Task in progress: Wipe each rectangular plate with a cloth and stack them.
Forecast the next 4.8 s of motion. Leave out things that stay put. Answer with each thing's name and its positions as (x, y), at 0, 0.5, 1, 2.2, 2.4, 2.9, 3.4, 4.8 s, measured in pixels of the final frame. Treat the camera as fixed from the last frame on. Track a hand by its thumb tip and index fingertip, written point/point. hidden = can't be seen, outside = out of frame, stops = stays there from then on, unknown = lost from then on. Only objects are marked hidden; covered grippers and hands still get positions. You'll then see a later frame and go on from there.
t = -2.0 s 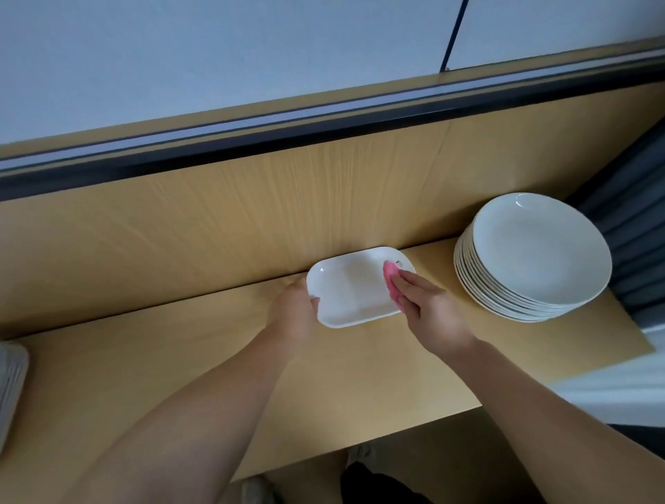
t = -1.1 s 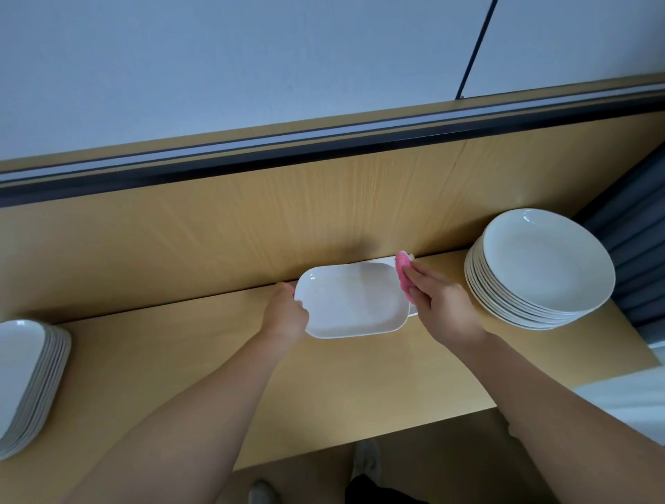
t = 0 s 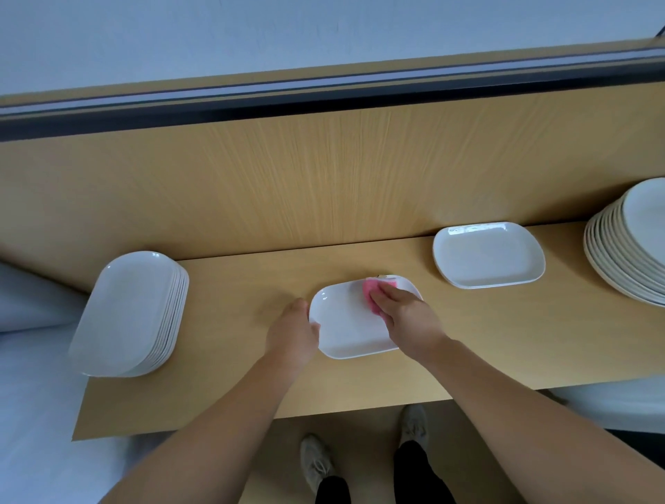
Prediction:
pink cloth: (376, 292) (358, 297) (331, 320) (374, 301) (379, 288) (396, 313) (387, 337) (389, 256)
white rectangular plate: (365, 317) (369, 315) (368, 315) (367, 313) (366, 314) (365, 313) (368, 314) (353, 294)
left hand: (316, 319)/(307, 312) (336, 353)/(314, 292) (338, 353)/(316, 298) (342, 354)/(345, 315) (343, 348)/(345, 311) (345, 347)/(342, 310) (342, 348)/(343, 311) (321, 290)/(322, 289)
right hand: (387, 314)/(377, 307) (361, 321)/(354, 283) (343, 341)/(316, 322) (395, 318)/(360, 317) (391, 304)/(365, 293) (409, 337)/(393, 319) (413, 345)/(393, 348) (399, 263)/(379, 250)

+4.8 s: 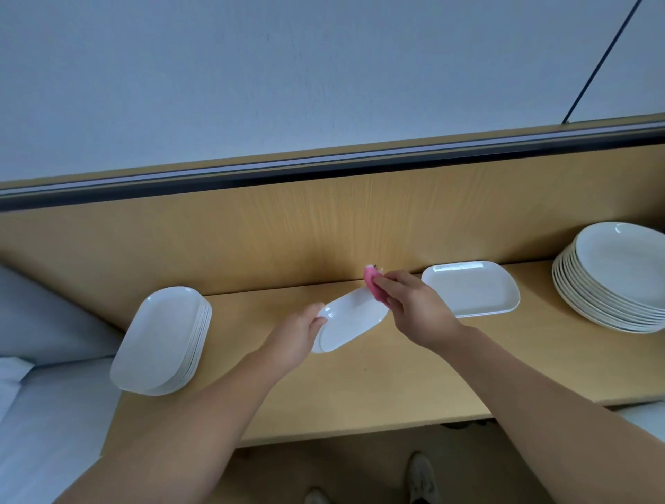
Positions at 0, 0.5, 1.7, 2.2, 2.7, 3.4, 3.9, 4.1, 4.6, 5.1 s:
pink cloth: (375, 284) (345, 287) (376, 307) (347, 348) (356, 319) (336, 319) (362, 294) (366, 292) (342, 268) (263, 274)
white rectangular plate: (349, 318) (336, 312) (339, 319) (340, 318) (343, 320) (344, 319) (340, 318) (343, 317) (302, 312) (185, 330)
left hand: (322, 314)/(323, 314) (317, 317)/(312, 302) (310, 320)/(307, 313) (311, 322)/(302, 320) (314, 325)/(310, 323) (320, 328)/(317, 323) (318, 324)/(314, 321) (321, 324)/(316, 322) (284, 331)/(279, 320) (162, 355)/(165, 341)
right hand: (383, 289)/(368, 279) (357, 294)/(346, 296) (386, 324)/(377, 291) (356, 398)/(345, 358) (367, 344)/(347, 315) (349, 338)/(324, 319) (364, 307)/(347, 299) (373, 293)/(364, 301) (344, 259)/(350, 283) (265, 265)/(279, 288)

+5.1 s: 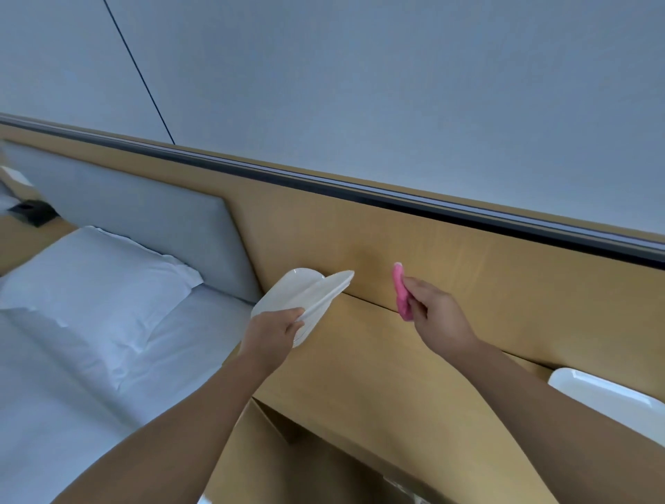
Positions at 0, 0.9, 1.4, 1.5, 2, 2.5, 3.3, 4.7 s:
pink cloth: (401, 291) (357, 295) (375, 307) (389, 310) (602, 399) outside outside (501, 385)
white rectangular plate: (317, 306) (288, 303) stops
white rectangular plate: (613, 403) (613, 403) (613, 403) (613, 403) (613, 403) (614, 418) (606, 415) (450, 397)
left hand: (298, 316)/(303, 307) (283, 332)/(291, 332) (307, 327)/(309, 320) (324, 327)/(325, 321) (482, 365)/(478, 363) (560, 387)/(545, 376) (545, 389)/(545, 380) (403, 367)/(409, 362)
right hand: (406, 284)/(409, 308) (367, 297)/(359, 308) (387, 310)/(374, 319) (402, 314)/(388, 323) (617, 408)/(588, 400) outside outside (509, 382)/(501, 400)

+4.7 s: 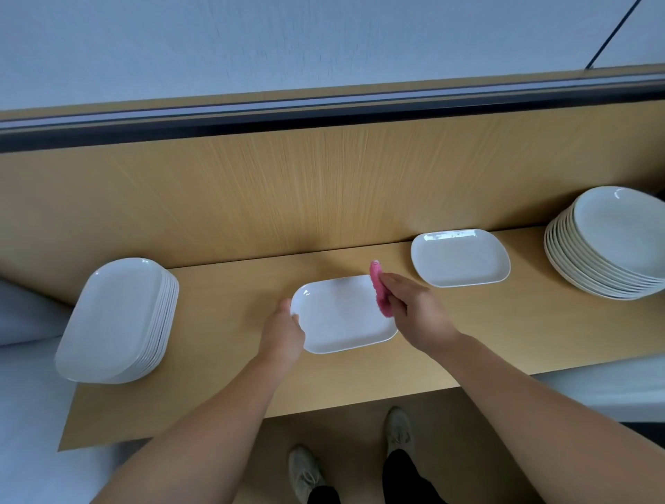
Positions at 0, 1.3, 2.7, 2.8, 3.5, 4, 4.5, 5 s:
pink cloth: (380, 288) (320, 301) (359, 326) (360, 326) (369, 287) (376, 310) (373, 323) (396, 289)
left hand: (291, 313)/(295, 303) (318, 357)/(299, 304) (323, 349)/(309, 311) (327, 353)/(318, 312) (330, 347)/(320, 312) (331, 348)/(317, 311) (331, 350)/(318, 314) (315, 345)/(324, 322)
right hand: (386, 281)/(385, 302) (322, 338)/(309, 298) (368, 338)/(355, 346) (380, 336)/(363, 349) (383, 305)/(368, 305) (399, 335)/(372, 328) (371, 318)/(360, 320) (396, 278)/(399, 291)

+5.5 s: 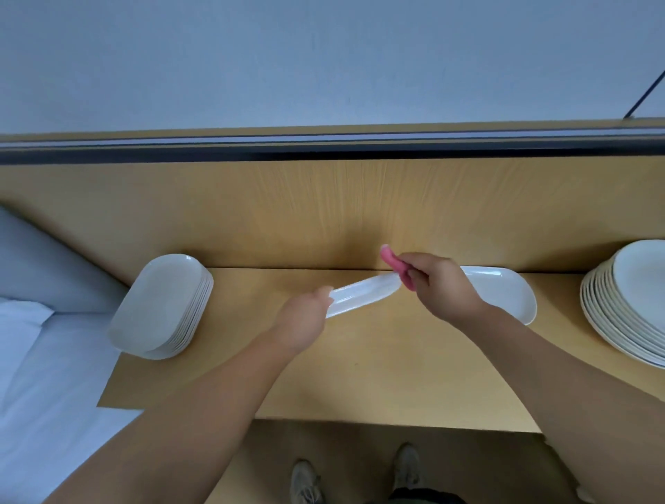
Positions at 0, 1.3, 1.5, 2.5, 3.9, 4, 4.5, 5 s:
pink cloth: (397, 266) (313, 285) (312, 290) (359, 288) (351, 321) (351, 317) (343, 300) (333, 323)
white rectangular plate: (361, 294) (331, 309) (333, 310) (332, 315) (333, 315) (333, 314) (336, 316) (337, 318)
left hand: (323, 298)/(326, 290) (301, 313)/(307, 296) (302, 312)/(304, 299) (301, 316)/(298, 305) (303, 309)/(299, 316) stops
right hand: (418, 266)/(391, 274) (323, 293)/(314, 297) (315, 308)/(304, 288) (363, 297)/(356, 272) (358, 346)/(341, 323) (362, 347)/(341, 323) (354, 319)/(332, 299) (352, 347)/(322, 330)

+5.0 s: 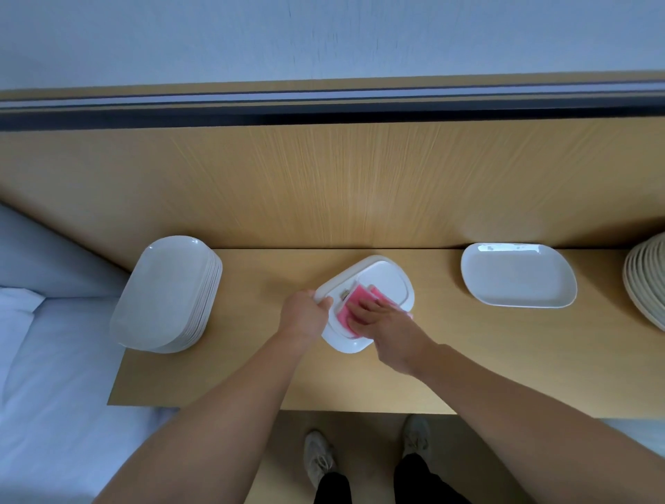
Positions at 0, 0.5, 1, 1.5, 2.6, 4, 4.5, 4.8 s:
pink cloth: (359, 309) (403, 279) (372, 258) (305, 269) (271, 293) (584, 287) (581, 288) (537, 289)
white rectangular plate: (364, 303) (368, 301) (318, 285) (187, 305) (139, 299) hidden hidden (198, 283)
white rectangular plate: (519, 275) (519, 275) (519, 275) (519, 275) (519, 275) (514, 276) (504, 280) (463, 292)
left hand: (327, 296)/(323, 300) (341, 298)/(337, 295) (295, 300)/(297, 296) (190, 330)/(196, 314) (187, 320)/(185, 317) (469, 270)/(456, 258) (451, 275)/(449, 266) (408, 285)/(410, 276)
right hand: (381, 333)/(348, 317) (419, 290)/(390, 276) (387, 257)/(354, 238) (317, 271)/(287, 256) (278, 293)/(253, 280) (594, 294)/(579, 269) (589, 292)/(574, 269) (548, 297)/(531, 270)

